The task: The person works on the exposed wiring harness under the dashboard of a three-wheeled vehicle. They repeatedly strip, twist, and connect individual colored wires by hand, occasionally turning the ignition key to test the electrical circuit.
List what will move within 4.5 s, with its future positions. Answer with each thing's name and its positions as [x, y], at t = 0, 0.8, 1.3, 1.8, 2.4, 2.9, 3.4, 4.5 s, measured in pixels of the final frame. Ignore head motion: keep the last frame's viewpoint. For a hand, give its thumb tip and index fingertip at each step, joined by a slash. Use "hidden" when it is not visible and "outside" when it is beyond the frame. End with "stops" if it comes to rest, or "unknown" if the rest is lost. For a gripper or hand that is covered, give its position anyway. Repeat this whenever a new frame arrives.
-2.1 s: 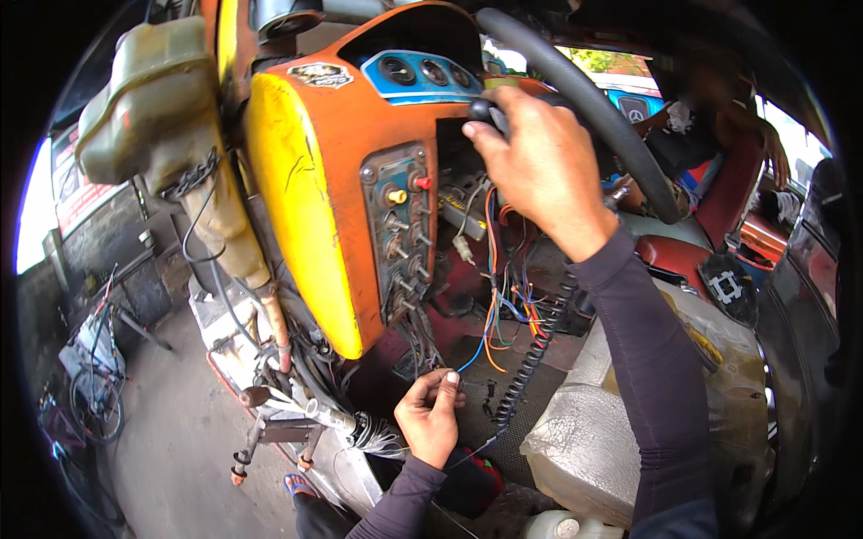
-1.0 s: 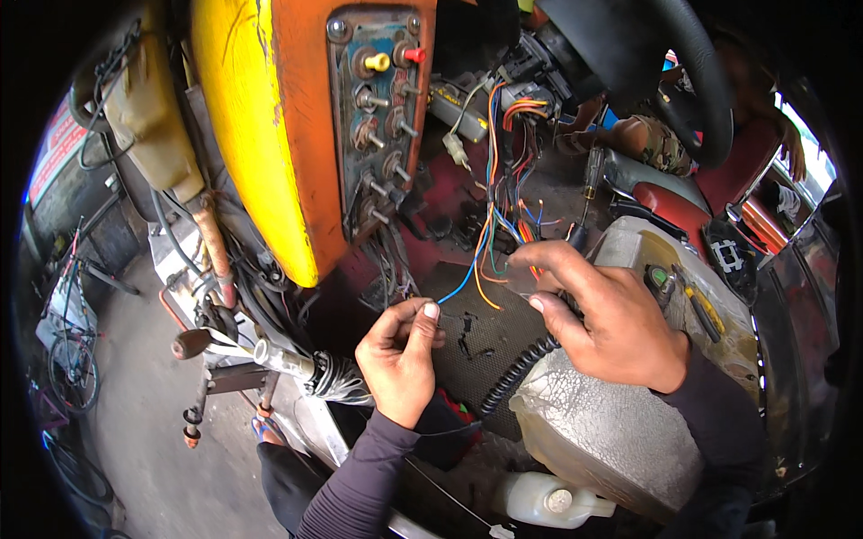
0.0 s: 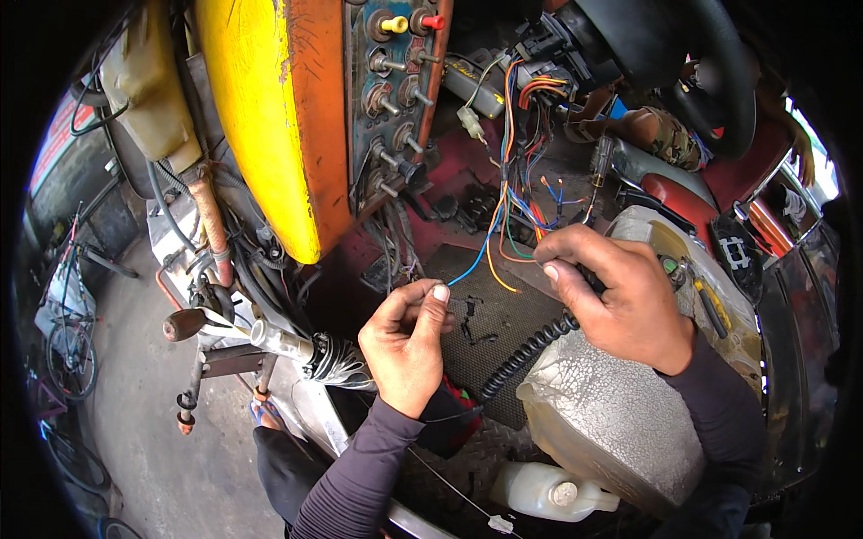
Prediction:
circuit tester probe with black coiled cord: [556, 330] [553, 335] [553, 338] [553, 341] [567, 335] [536, 342] [529, 340] [564, 322]

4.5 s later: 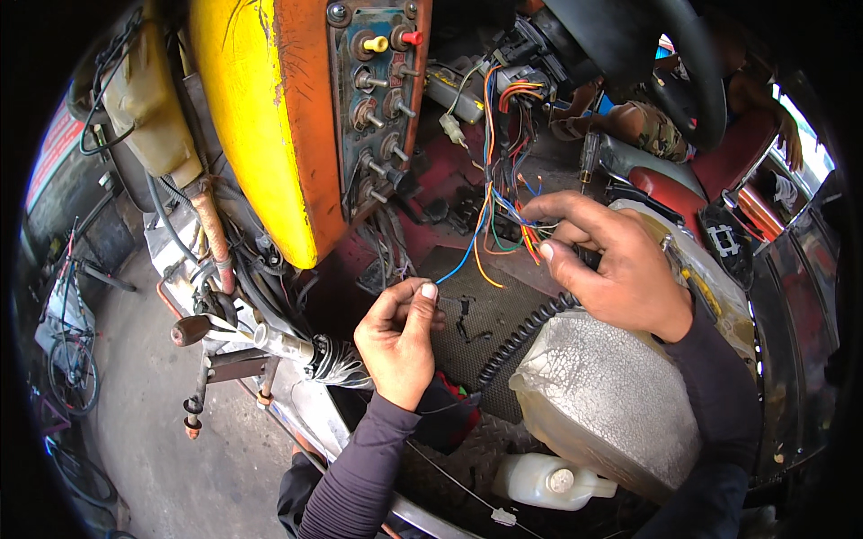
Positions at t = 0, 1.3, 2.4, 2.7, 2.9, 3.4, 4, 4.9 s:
circuit tester probe with black coiled cord: [546, 313] [559, 306] [560, 307] [605, 288] [589, 272] [556, 325] [540, 326] [543, 325]
right hand: [550, 251]/[535, 216] [547, 230]/[537, 218] [552, 228]/[534, 203] [526, 86]/outside [510, 61]/outside [562, 267]/[545, 218] [529, 265]/[513, 241] [529, 263]/[517, 247]

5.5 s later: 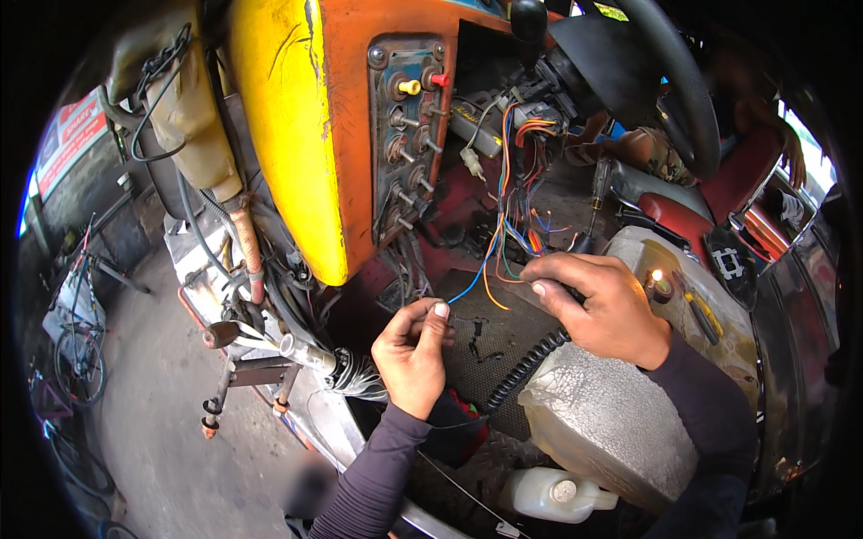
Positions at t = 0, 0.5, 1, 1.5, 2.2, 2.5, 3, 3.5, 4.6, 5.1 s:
right hand: [539, 288]/[530, 274] [538, 288]/[528, 274] [540, 287]/[528, 264] [541, 287]/[529, 268] [541, 288]/[531, 272] [540, 287]/[531, 270] [540, 286]/[531, 268] [541, 287]/[529, 267] [551, 278]/[543, 249] [542, 285]/[534, 269]

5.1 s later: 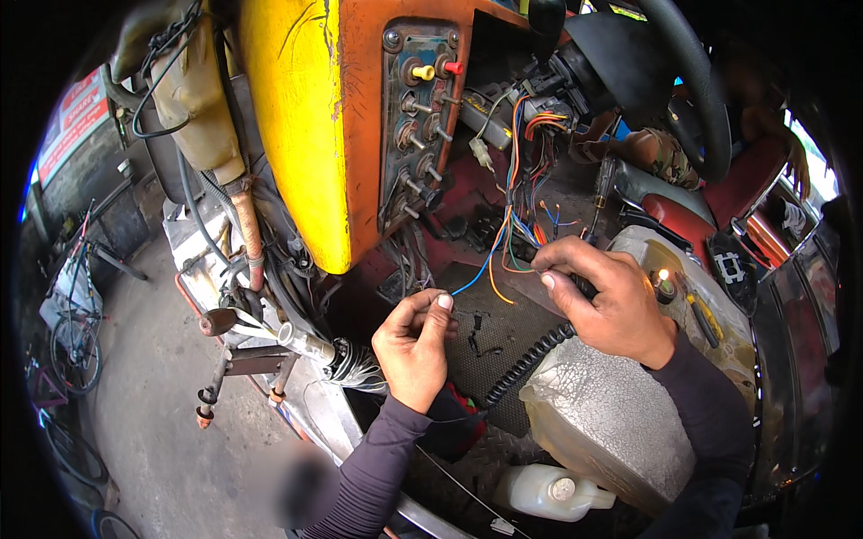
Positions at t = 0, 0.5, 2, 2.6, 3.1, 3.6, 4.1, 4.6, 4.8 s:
circuit tester probe with black coiled cord: [550, 340] [554, 337] [554, 340] [565, 332] [584, 296] [592, 330] [565, 333] stops
black turn signal stalk: [546, 16] [546, 16] [546, 16] [546, 16] [541, 17] [528, 21] stops
right hand: [551, 280]/[543, 263] [558, 272]/[551, 249] [558, 279]/[549, 249] [582, 210]/[571, 150] [565, 87]/[560, 31] [590, 219]/[569, 178] [559, 277]/[549, 251] [555, 271]/[548, 252] [554, 270]/[547, 254]

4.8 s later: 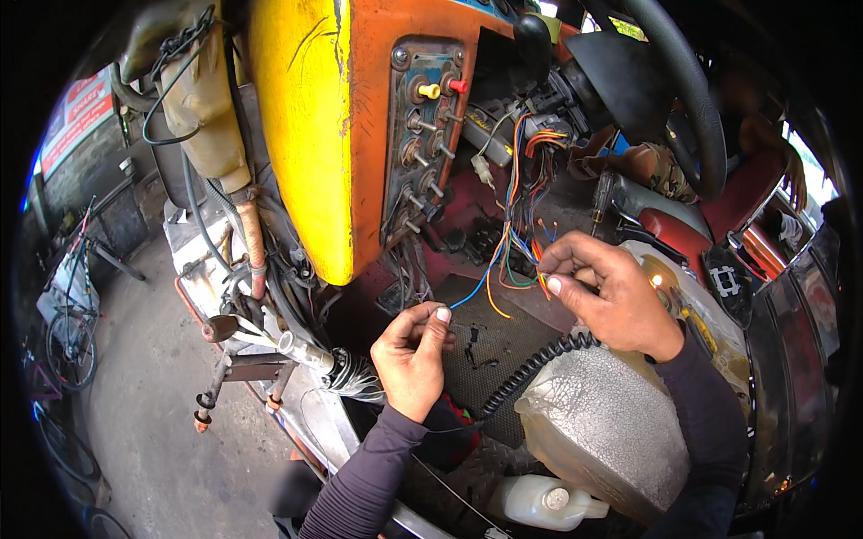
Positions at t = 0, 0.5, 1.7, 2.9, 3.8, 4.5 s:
blue wire: [476, 290] [476, 289] [474, 289] [479, 286] [497, 247] [525, 189]
circuit tester probe with black coiled cord: [560, 346] [560, 346] [563, 345] [587, 313] [618, 325] [638, 337]
black turn signal stalk: [533, 40] [533, 40] [533, 40] [535, 40] [555, 37] [555, 37]
bundle of multicolored wires: [523, 233] [523, 233] [523, 233] [523, 233] [523, 233] [518, 215]
left hand: [441, 311]/[443, 309] [443, 312]/[441, 306] [440, 310]/[440, 308] [440, 306]/[437, 303] [459, 241]/[452, 233] [488, 144]/[485, 130]
right hand: [551, 286]/[544, 270] [552, 285]/[546, 271] [552, 283]/[544, 266] [536, 115]/[501, 38] [601, 129]/[586, 69] [584, 215]/[551, 190]

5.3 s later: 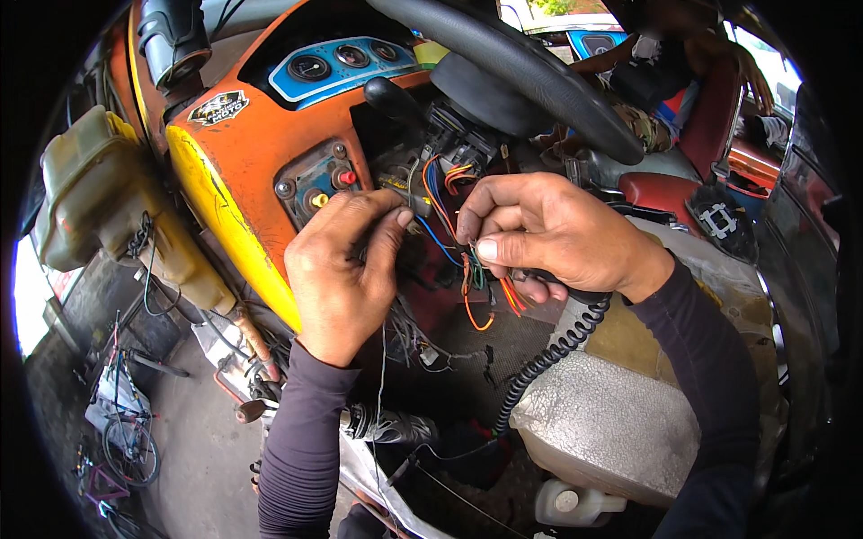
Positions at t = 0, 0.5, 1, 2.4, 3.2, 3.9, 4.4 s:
blue wire: [438, 241] [419, 190] [442, 181] [443, 202] [449, 204] [446, 183] [449, 211]
circuit tester probe with black coiled cord: [573, 337] [615, 328] [603, 334] [601, 341] [593, 339] [577, 358] [602, 338]
black turn signal stalk: [392, 100] [391, 101] [413, 83] [395, 96] [399, 93] [411, 85] [395, 97]
bundle of multicolored wires: [473, 256] [483, 236] [484, 235] [473, 235] [472, 233] [464, 184] [480, 228]
left hand: [398, 219]/[396, 205] [380, 165]/[374, 151] [406, 148]/[407, 135] [409, 179]/[406, 160] [414, 186]/[412, 171] [420, 169]/[417, 156] [411, 187]/[409, 172]
right hand: [480, 249]/[470, 241] [578, 213]/[569, 208] [552, 235]/[552, 235] [512, 243]/[485, 239] [492, 239]/[481, 238] [486, 248]/[481, 243] [517, 233]/[500, 212]

